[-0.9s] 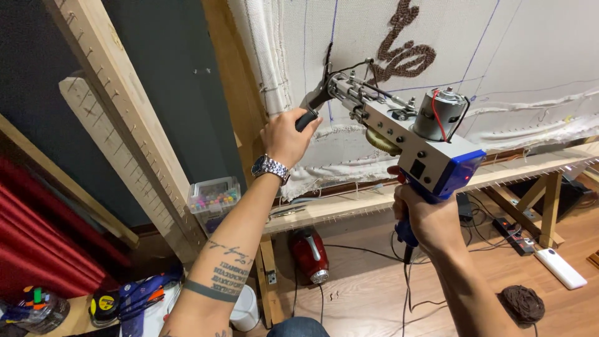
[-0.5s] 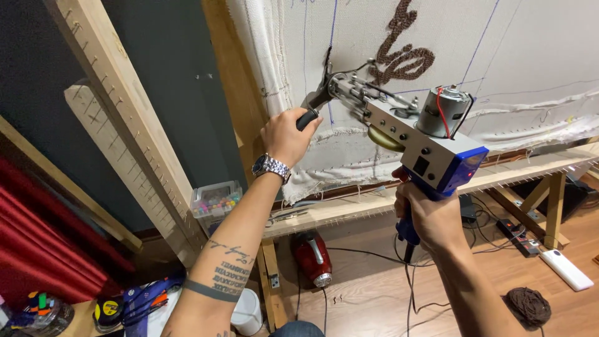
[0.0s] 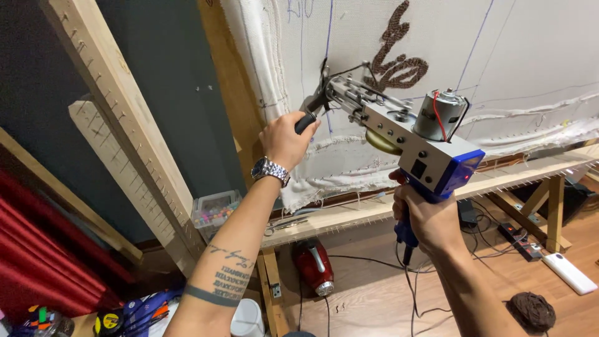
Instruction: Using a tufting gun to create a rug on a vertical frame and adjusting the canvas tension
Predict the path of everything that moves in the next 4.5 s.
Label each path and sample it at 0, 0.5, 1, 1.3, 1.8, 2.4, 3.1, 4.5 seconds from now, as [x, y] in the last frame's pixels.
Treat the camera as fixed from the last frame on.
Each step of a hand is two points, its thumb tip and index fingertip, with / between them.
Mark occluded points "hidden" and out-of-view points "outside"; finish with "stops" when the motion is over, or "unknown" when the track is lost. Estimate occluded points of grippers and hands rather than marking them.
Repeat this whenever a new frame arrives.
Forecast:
grey and blue tufting gun: [412, 140] [414, 140] [415, 133] [416, 127] [416, 120] [415, 111] [417, 101] [429, 66]
left hand: [315, 126]/[309, 121] [317, 124]/[309, 119] [314, 115]/[307, 111] [315, 112]/[307, 107] [313, 103]/[306, 97] [311, 96]/[304, 90] [310, 87]/[302, 82] [312, 57]/[304, 54]
right hand: [397, 193]/[393, 186] [402, 192]/[397, 180] [403, 184]/[395, 173] [406, 184]/[397, 170] [401, 174]/[395, 162] [397, 168]/[391, 153] [397, 160]/[392, 149] [408, 135]/[400, 121]

